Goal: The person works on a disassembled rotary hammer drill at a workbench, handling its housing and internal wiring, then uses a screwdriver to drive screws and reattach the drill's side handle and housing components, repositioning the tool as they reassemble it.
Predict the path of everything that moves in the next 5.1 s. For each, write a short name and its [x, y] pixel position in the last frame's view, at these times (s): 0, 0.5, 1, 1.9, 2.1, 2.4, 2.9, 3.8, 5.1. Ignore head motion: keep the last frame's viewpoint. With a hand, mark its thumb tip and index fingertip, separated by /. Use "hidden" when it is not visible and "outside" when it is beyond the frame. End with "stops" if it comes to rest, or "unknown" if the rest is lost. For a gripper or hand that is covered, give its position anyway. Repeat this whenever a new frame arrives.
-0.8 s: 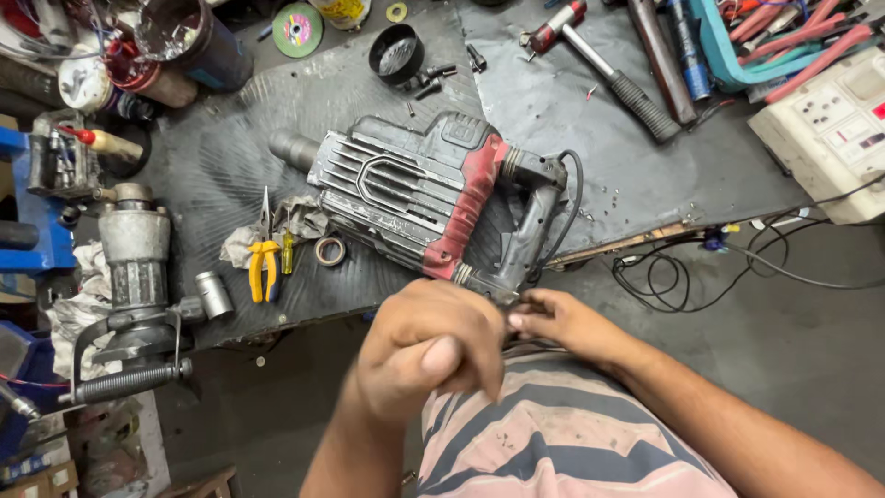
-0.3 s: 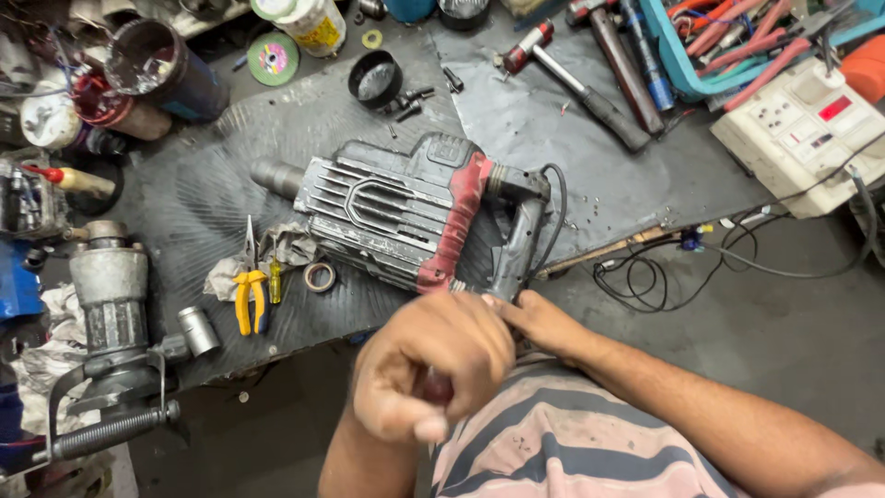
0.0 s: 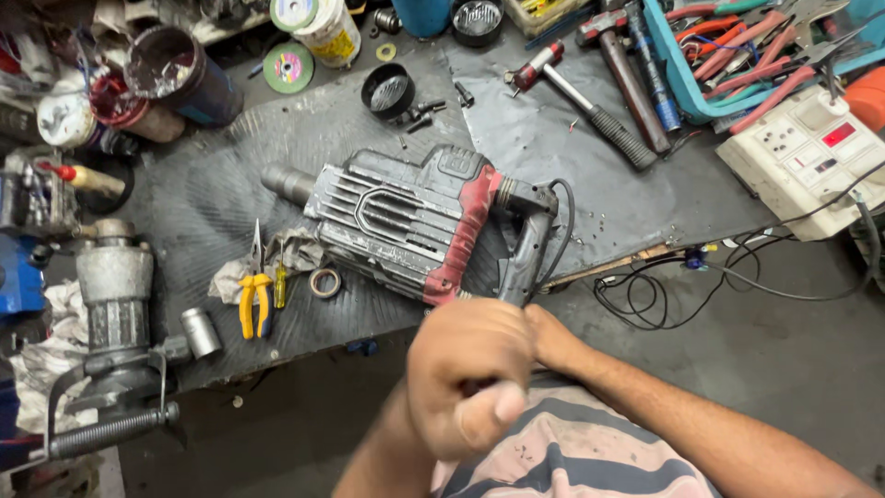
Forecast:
red-handled screwdriver: [477, 386] hidden hidden hidden [477, 332] hidden hidden hidden hidden
small metal screw: [513, 93] [513, 93] [513, 93] [517, 88] [520, 122] [526, 178] [536, 286] hidden hidden
left hand: [531, 387]/[519, 380] [508, 367]/[517, 375] [467, 324]/[491, 333] [517, 383]/[517, 391] [465, 321]/[480, 307] [461, 384]/[466, 403] [511, 298]/[516, 330] [456, 345]/[485, 338] [452, 362]/[477, 356]
right hand: [490, 315]/[501, 343] [493, 322]/[497, 336] [510, 328]/[506, 351] [520, 97]/[522, 86] [512, 88]/[508, 86] [508, 87]/[510, 77] [549, 303]/[548, 288] [538, 316]/[545, 294] [530, 306]/[538, 305]

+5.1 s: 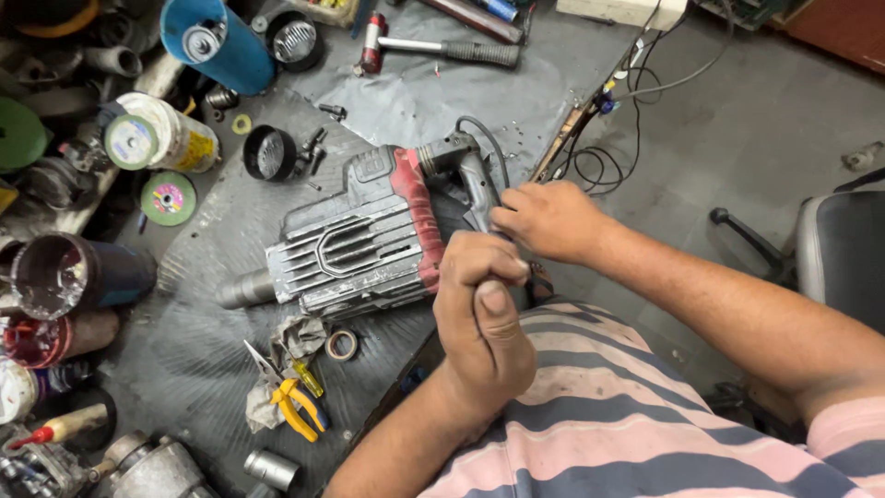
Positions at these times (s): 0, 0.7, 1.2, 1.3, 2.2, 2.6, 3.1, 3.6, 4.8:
red-handled screwdriver: hidden hidden hidden hidden [500, 272] [473, 290] [470, 214] [461, 209] [529, 209]
left hand: [482, 297]/[498, 284] [524, 203]/[525, 240] [498, 246]/[475, 281] [522, 235]/[493, 270] [516, 284]/[488, 229] [509, 307]/[450, 239] [497, 227]/[436, 197] [489, 224]/[421, 200] [564, 180]/[544, 173]
right hand: [510, 229]/[515, 223] [510, 227]/[501, 216] [505, 225]/[503, 216] [503, 224]/[504, 216] [508, 225]/[497, 214] [502, 224]/[495, 214] [502, 227]/[490, 215] [500, 227]/[491, 217] [510, 221]/[499, 213]

